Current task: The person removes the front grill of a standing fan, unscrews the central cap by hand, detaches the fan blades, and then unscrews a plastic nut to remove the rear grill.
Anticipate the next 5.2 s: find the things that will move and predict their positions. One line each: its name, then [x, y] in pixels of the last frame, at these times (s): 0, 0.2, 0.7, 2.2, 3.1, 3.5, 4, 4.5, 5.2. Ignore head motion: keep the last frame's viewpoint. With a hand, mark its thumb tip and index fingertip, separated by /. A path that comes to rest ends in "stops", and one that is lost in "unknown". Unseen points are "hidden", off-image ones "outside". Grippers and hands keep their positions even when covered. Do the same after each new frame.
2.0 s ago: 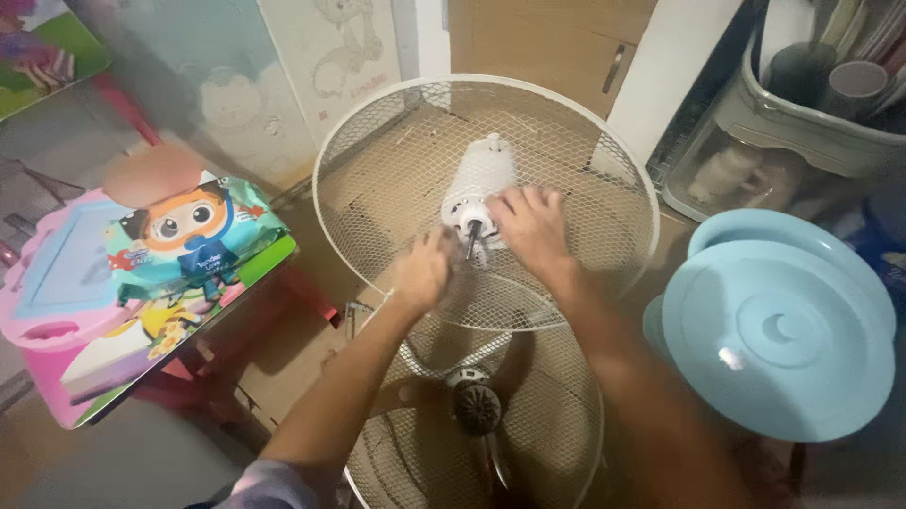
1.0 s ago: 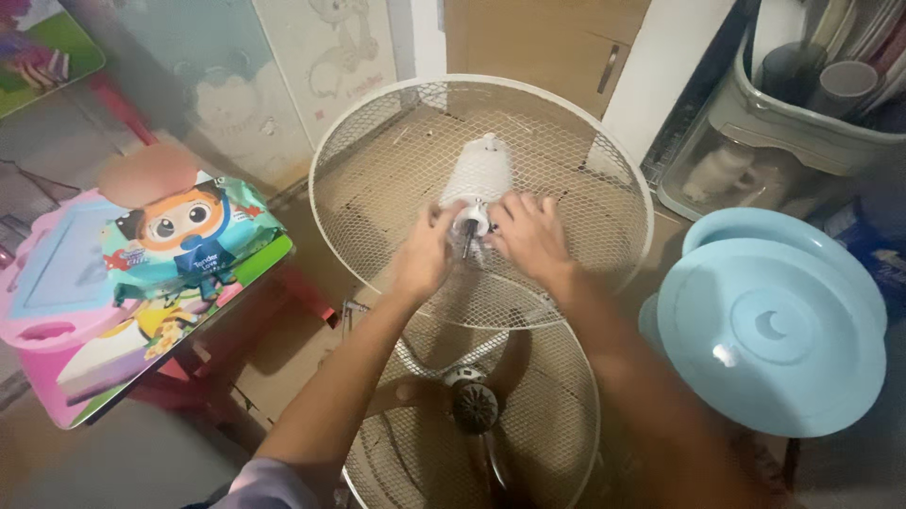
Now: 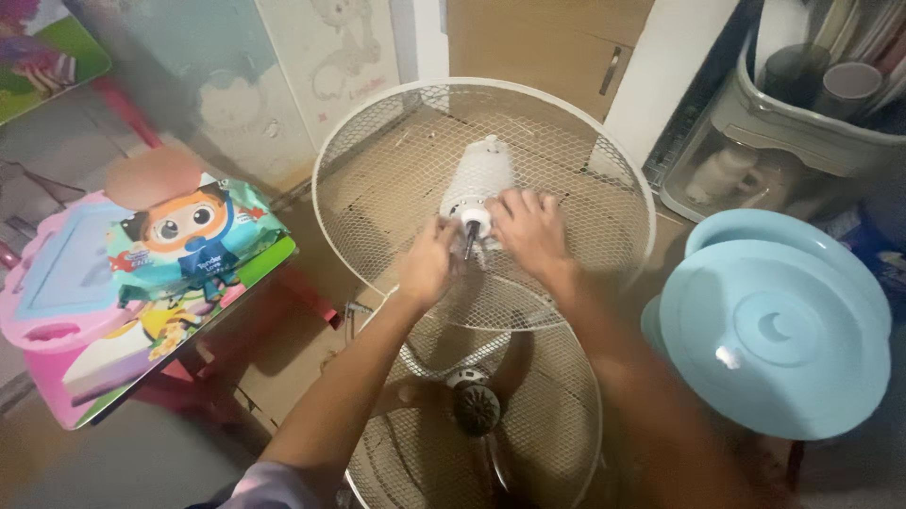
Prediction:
left hand: [453, 249]/[462, 234] [443, 268]/[456, 253] [455, 261]/[461, 213] [449, 273]/[458, 242] [448, 255]/[438, 210] [454, 254]/[452, 221] [451, 255]/[455, 217] [456, 244]/[462, 213] [457, 249]/[462, 221]
right hand: [489, 229]/[491, 203] [494, 209]/[500, 190] [487, 238]/[490, 206] [474, 238]/[458, 208] [488, 248]/[499, 208] [476, 248]/[486, 209] [477, 260]/[491, 221] [477, 256]/[487, 223] [476, 250]/[474, 225]

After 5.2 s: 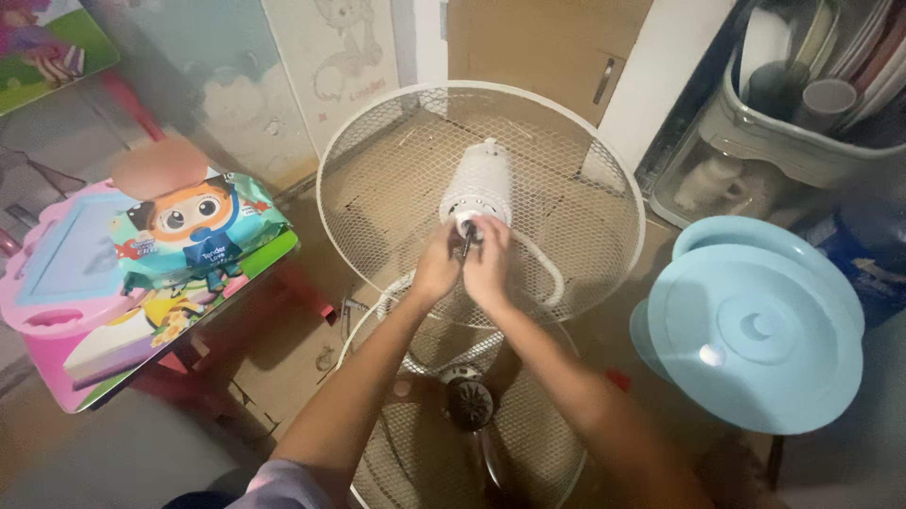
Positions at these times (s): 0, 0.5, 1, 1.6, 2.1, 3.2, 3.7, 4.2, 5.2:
white plastic ring nut: [469, 223] [472, 230] [457, 256] [413, 284] [442, 354] [432, 356] stops
white mesh fan grill with slotted hub: [477, 209] [477, 209] [477, 209] [477, 209] [477, 209] [473, 219] [467, 238] [436, 313] [405, 352]
left hand: [461, 248]/[466, 221] [450, 242]/[461, 217] [465, 279]/[455, 254] [426, 294]/[405, 270] [407, 339]/[396, 303] [384, 276]/[345, 260] [359, 297]/[352, 288] [272, 364]/[309, 352] [272, 377]/[288, 371]
right hand: [478, 250]/[476, 225] [487, 242]/[481, 230] [472, 272]/[477, 260] [435, 291]/[436, 279] [458, 359]/[457, 341] [475, 173]/[474, 140] [523, 113]/[516, 108] [485, 133]/[493, 126] [463, 237]/[467, 227]

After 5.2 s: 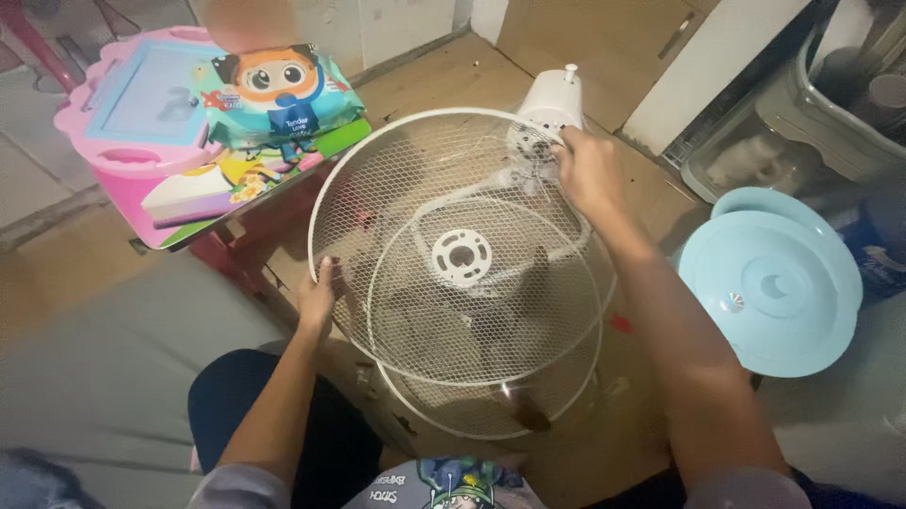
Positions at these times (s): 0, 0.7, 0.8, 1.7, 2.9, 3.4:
white mesh fan grill with slotted hub: [462, 257] [448, 288] [444, 291] [478, 304] [465, 317] [465, 317]
left hand: [328, 261]/[339, 261] [309, 273]/[317, 281] [309, 273]/[317, 281] [354, 268]/[358, 272] [310, 125]/[305, 127] [261, 87]/[242, 85]
right hand: [557, 149]/[561, 141] [553, 184]/[546, 186] [551, 188]/[546, 192] [566, 197]/[563, 192] [455, 226]/[461, 231] [303, 127]/[303, 95]

